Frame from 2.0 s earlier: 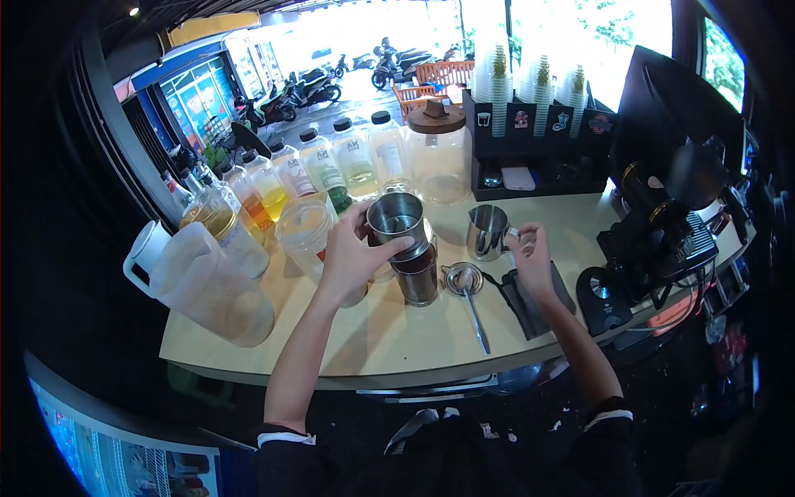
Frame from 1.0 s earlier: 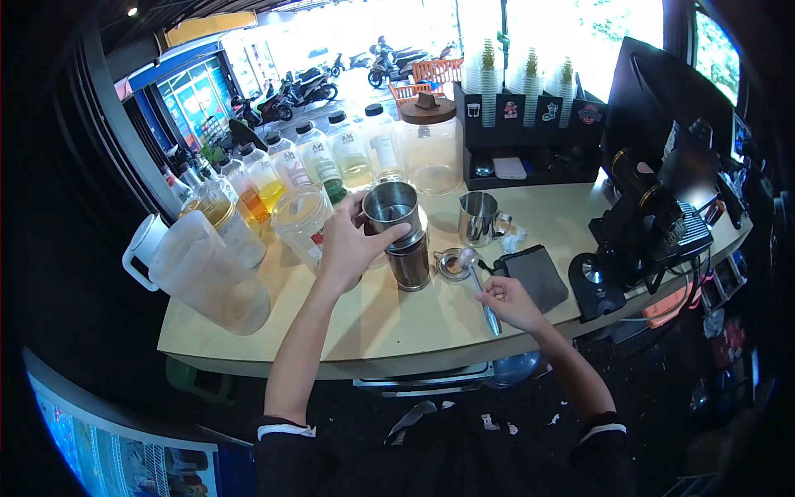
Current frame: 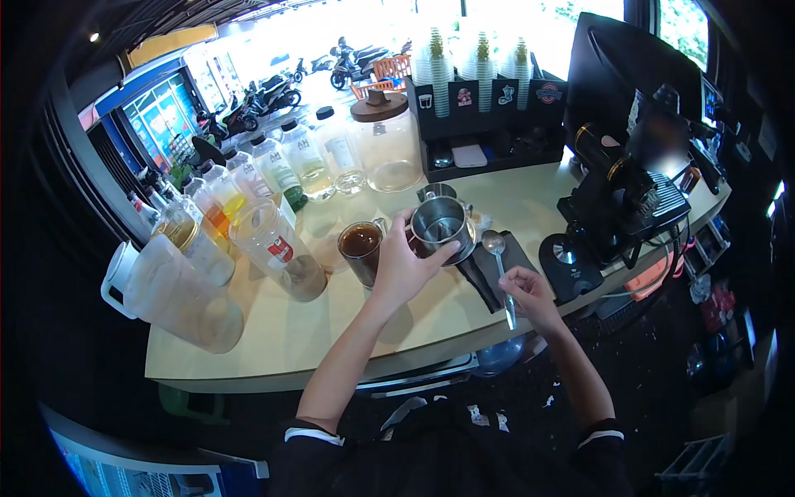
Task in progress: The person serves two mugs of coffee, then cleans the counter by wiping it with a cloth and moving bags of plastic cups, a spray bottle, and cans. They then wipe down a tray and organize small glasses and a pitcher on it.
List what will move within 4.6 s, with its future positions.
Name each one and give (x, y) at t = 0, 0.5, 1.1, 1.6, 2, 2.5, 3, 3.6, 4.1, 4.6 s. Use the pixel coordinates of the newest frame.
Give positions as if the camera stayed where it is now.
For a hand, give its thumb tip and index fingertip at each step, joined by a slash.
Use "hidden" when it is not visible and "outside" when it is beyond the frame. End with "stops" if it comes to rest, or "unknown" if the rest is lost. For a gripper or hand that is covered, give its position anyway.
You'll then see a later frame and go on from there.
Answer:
steel drip coffee filter: (441, 230) (429, 247) (421, 247) stops
long metal spoon: (503, 277) (490, 285) (473, 283) (456, 281) (442, 283) stops
glass mug of dark coffee: (363, 253) (363, 253) (363, 253) (363, 253) (363, 255) (361, 256) (356, 256) (346, 272) (363, 370) (443, 309)
left hand: (457, 243)/(420, 209) (443, 256)/(405, 227) (437, 257)/(395, 227) (401, 286)/(388, 262) (381, 269)/(337, 236) (387, 261)/(355, 236) (382, 264)/(352, 237) (377, 291)/(349, 247) (398, 389)/(376, 322) unknown
right hand: (502, 277)/(504, 284) (490, 285)/(491, 292) (473, 283)/(473, 290) (455, 283)/(458, 287) (446, 284)/(447, 287) (449, 290)/(457, 296) (444, 298)/(451, 297) (448, 320)/(455, 317) (454, 399)/(460, 394) (495, 396)/(500, 389)

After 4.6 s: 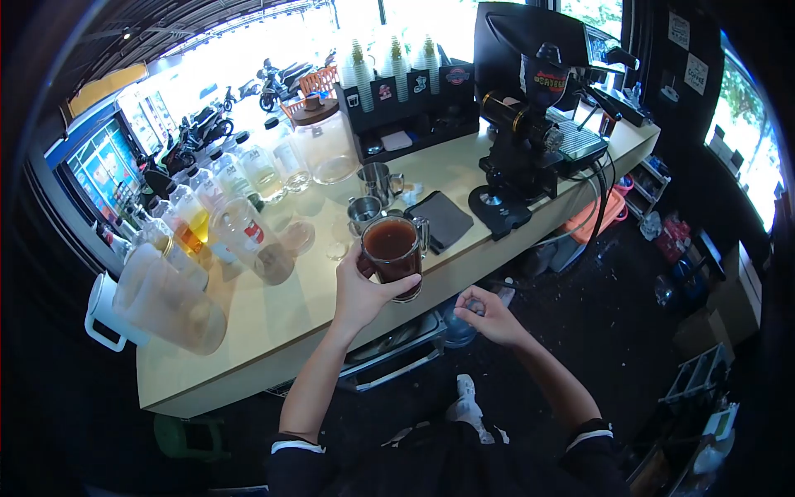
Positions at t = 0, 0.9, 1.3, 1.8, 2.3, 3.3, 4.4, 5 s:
glass mug of dark coffee: (388, 234) (438, 191) (435, 194) (433, 200) (431, 208) (442, 225) (656, 250) (673, 204)
right hand: (456, 309)/(458, 304) (472, 232)/(465, 219) (472, 233)/(465, 220) (472, 232)/(465, 219) (472, 234)/(464, 220) (481, 206)/(472, 204) (682, 245)/(676, 254) (689, 202)/(685, 209)

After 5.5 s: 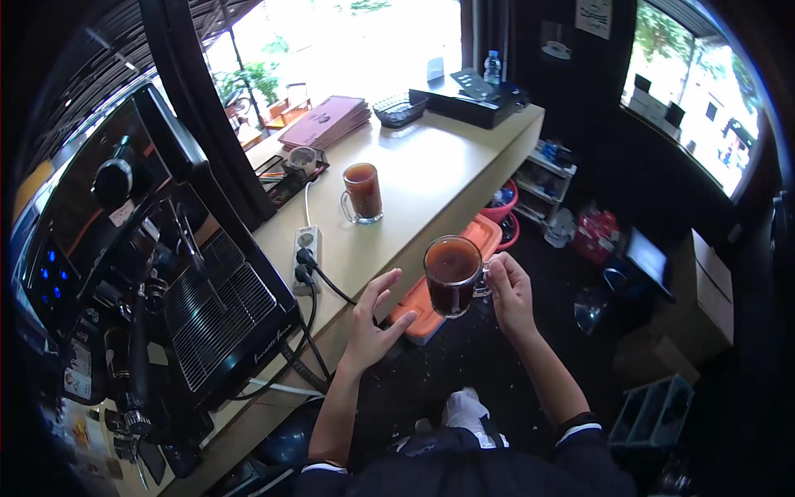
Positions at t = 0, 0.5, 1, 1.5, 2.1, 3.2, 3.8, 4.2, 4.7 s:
glass mug of dark coffee: (452, 275) (425, 183) (393, 175) (391, 176) (389, 178) (389, 178) (389, 178) hidden hidden
left hand: (415, 313)/(394, 268) (403, 221)/(352, 200) (395, 206)/(343, 200) (393, 198)/(342, 196) (393, 200)/(347, 198) outside outside outside (150, 494)/(139, 482)
right hand: (492, 258)/(486, 271) (451, 157)/(452, 169) (415, 149)/(416, 160) unknown

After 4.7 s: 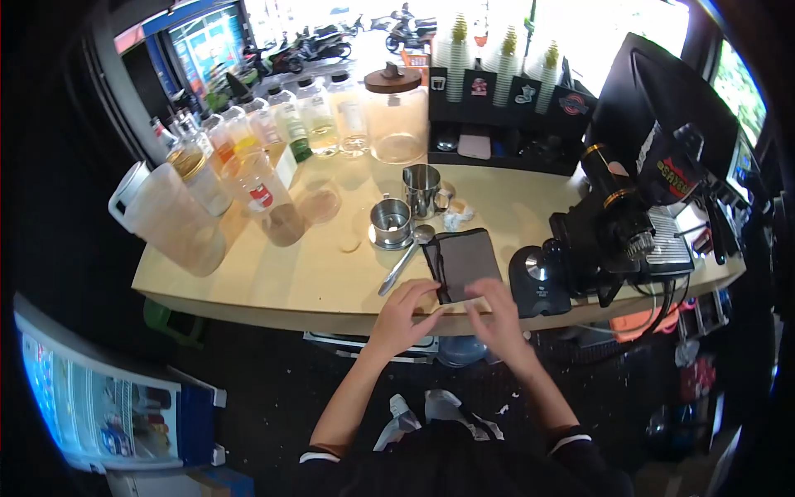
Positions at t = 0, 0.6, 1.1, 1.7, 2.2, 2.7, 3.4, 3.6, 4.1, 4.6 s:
dark gray cloth: (463, 263) (481, 250) (366, 257) (247, 266) (260, 257) (259, 254) (294, 236) (308, 235) (255, 340) outside
round clear plastic lid: (319, 204) (319, 204) (319, 204) (325, 177) (235, 159) (233, 163) (232, 160) (232, 160) (232, 160) hidden
left hand: (439, 310)/(434, 284) (482, 251)/(470, 243) (345, 253)/(334, 228) (226, 247)/(228, 240) (237, 229)/(242, 224) (239, 229)/(241, 225) (261, 221)/(254, 200) (259, 214)/(261, 204) (197, 344)/(217, 341) outside
right hand: (466, 306)/(469, 293) (498, 240)/(502, 238) (357, 207)/(363, 208) (312, 196)/(315, 160) (237, 183)/(229, 157) (231, 188)/(228, 145) (310, 231)/(313, 229) (337, 214)/(337, 215) (274, 318)/(265, 297) outside

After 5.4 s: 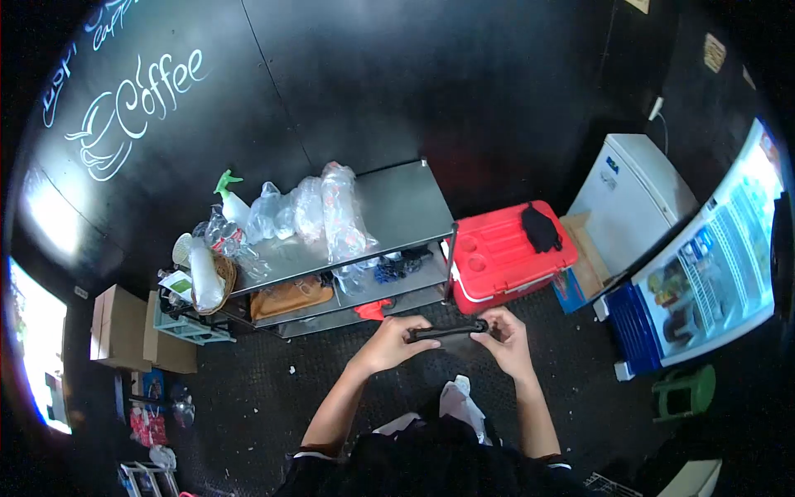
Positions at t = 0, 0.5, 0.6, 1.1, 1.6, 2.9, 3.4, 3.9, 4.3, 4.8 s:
dark gray cloth: (445, 335) (418, 244) (406, 213) (393, 198) (392, 194) (418, 178) (404, 213) (394, 194) (354, 221) (348, 230)
orange-dotted bag of plastic cups: (344, 217) (344, 217) (344, 217) (344, 217) (344, 217) (346, 210) (349, 214) (326, 231) (298, 241) (292, 253)
left hand: (435, 342)/(431, 331) (388, 228)/(387, 225) (378, 201)/(378, 198) (389, 227)/(389, 219) (390, 207)/(384, 193) (363, 210)/(332, 193) (367, 207)/(332, 198) (315, 219)/(312, 227) (287, 230)/(294, 231) (275, 248)/(283, 247)
right hand: (473, 330)/(481, 318) (445, 225)/(440, 223) (436, 193)/(430, 189) (429, 218)/(425, 208) (387, 210)/(387, 190) (409, 184)/(406, 172) (401, 224)/(393, 208) (390, 194)/(389, 180) (348, 229)/(338, 221) (341, 234)/(341, 219)

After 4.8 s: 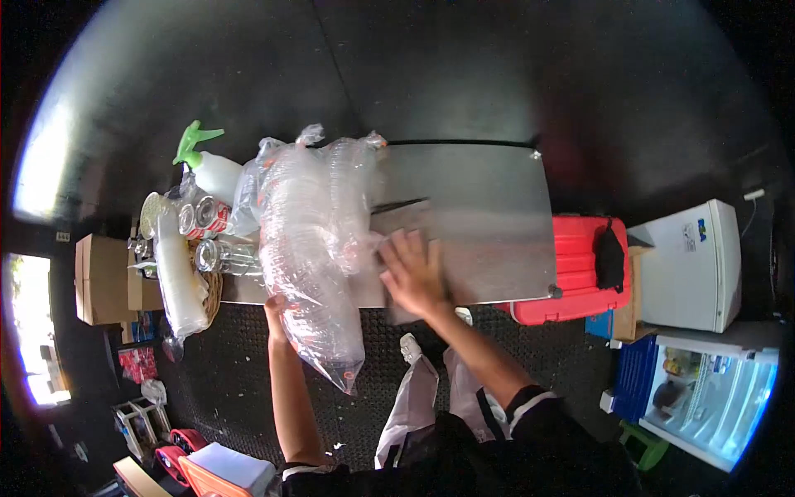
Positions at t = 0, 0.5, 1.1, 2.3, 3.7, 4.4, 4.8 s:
dark gray cloth: (405, 257) (485, 263) (417, 255) (448, 202) (384, 275) stops
orange-dotted bag of plastic cups: (306, 261) (324, 238) (313, 233) (288, 268) (318, 277) (495, 231) (523, 216)
left hand: (280, 291)/(293, 272) (295, 269)/(319, 240) (293, 257)/(309, 239) (273, 306)/(284, 277) (302, 346)/(299, 292) (500, 307)/(472, 243) (535, 237)/(505, 214)
right hand: (394, 265)/(397, 237) (460, 275)/(470, 247) (399, 271)/(387, 242) (426, 202)/(437, 175) (376, 276)/(370, 254) (536, 278)/(532, 224) (546, 216)/(533, 201)

